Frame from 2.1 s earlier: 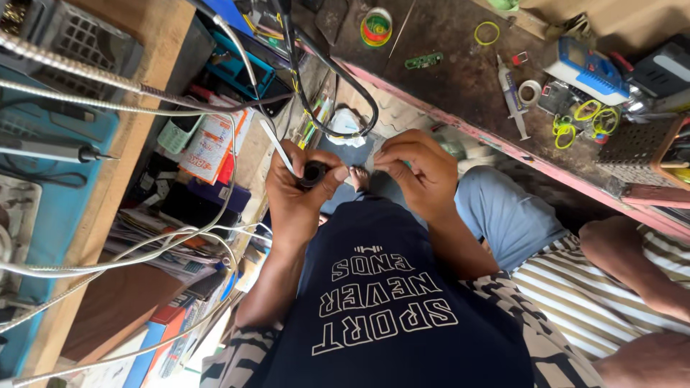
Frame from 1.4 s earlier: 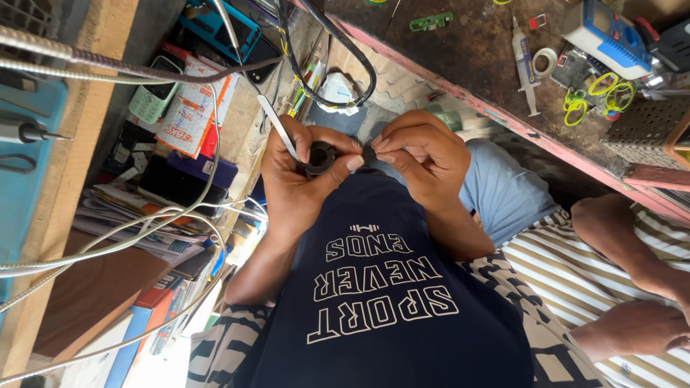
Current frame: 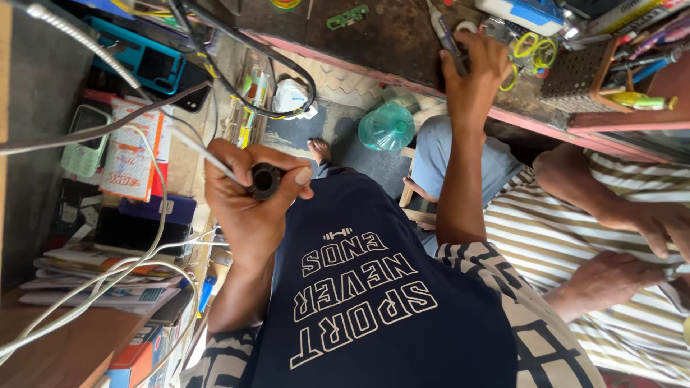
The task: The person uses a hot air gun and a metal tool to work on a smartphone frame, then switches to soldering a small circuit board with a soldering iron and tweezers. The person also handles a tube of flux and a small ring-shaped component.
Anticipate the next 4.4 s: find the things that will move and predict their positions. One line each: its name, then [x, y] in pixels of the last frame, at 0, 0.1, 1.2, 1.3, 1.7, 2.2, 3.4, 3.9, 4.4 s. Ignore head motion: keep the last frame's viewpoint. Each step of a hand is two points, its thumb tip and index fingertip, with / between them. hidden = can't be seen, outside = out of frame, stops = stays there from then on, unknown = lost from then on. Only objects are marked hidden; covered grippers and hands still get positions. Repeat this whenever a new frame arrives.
metal tweezers: [213, 162] [207, 151] [207, 116] [208, 117] [213, 116] [218, 115] [228, 182] [195, 229] [159, 263]
black ring-shaped component: [263, 180] [266, 176] [266, 173] [267, 174] [272, 173] [276, 172] [260, 195] [232, 238] [202, 262]
flux syringe tube: [447, 38] [459, 36] [413, 127] [412, 129] [416, 130] [417, 128] [419, 8] [414, 31] [414, 31]
left hand: [304, 168]/[248, 168] [308, 162]/[250, 164] [314, 159]/[255, 151] [315, 158]/[257, 151] [318, 159]/[260, 151] [321, 158]/[264, 149] [280, 186]/[250, 189] [251, 219]/[227, 234] [222, 239]/[193, 263]
right hand: [442, 54]/[459, 36] [451, 51]/[468, 37] [432, 142]/[438, 114] [432, 142]/[439, 113] [436, 144]/[442, 114] [436, 144]/[442, 114] [426, 13]/[435, 0] outside outside

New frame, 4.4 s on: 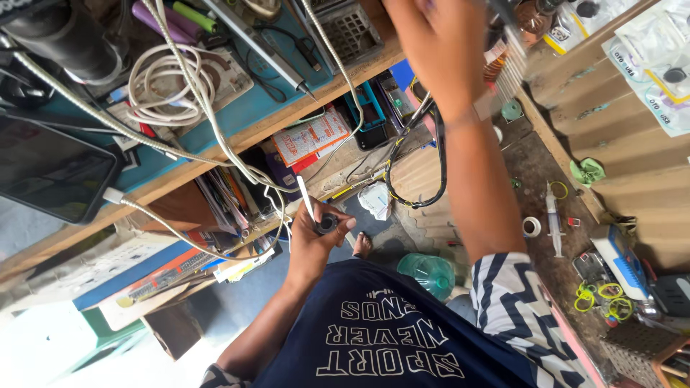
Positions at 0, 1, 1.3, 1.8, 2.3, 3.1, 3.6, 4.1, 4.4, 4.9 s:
metal tweezers: [306, 199] [354, 189] [354, 187] [356, 187] stops
black ring-shaped component: [326, 223] [397, 215] [398, 215] [402, 214] stops
left hand: [350, 221]/[322, 218] [433, 213]/[388, 199] [434, 213]/[389, 199] [437, 212]/[392, 199] stops
right hand: [418, 15]/[415, 19] [489, 264]/[493, 246] [488, 268]/[492, 249] [491, 268]/[495, 251] [492, 268]/[496, 251] stops

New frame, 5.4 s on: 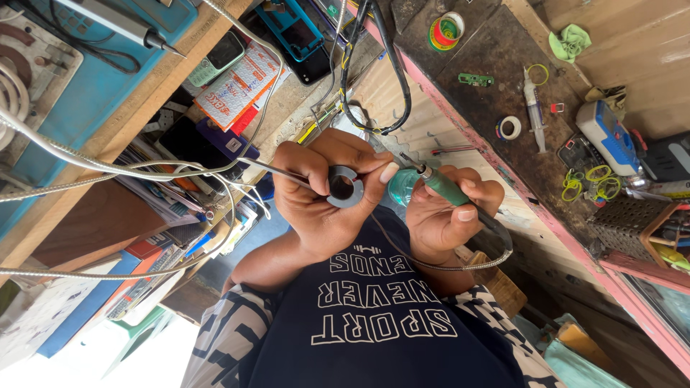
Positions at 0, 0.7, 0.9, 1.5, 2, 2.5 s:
metal tweezers: [275, 170] [276, 169] [277, 168] [272, 167] [251, 203] [236, 208]
black ring-shaped component: [343, 186] [344, 186] [344, 185] [339, 183] [283, 212] [269, 217]
green-handled soldering iron: [445, 186] [446, 186] [447, 187] [447, 177] outside outside
left hand: [389, 172]/[324, 172] [390, 170]/[326, 170] [390, 170]/[326, 170] [383, 168]/[321, 170] [308, 197]/[273, 209] [290, 201]/[259, 216]
right hand: [470, 210]/[471, 188] [472, 211]/[471, 187] [472, 210]/[472, 187] [474, 198]/[471, 175] outside outside

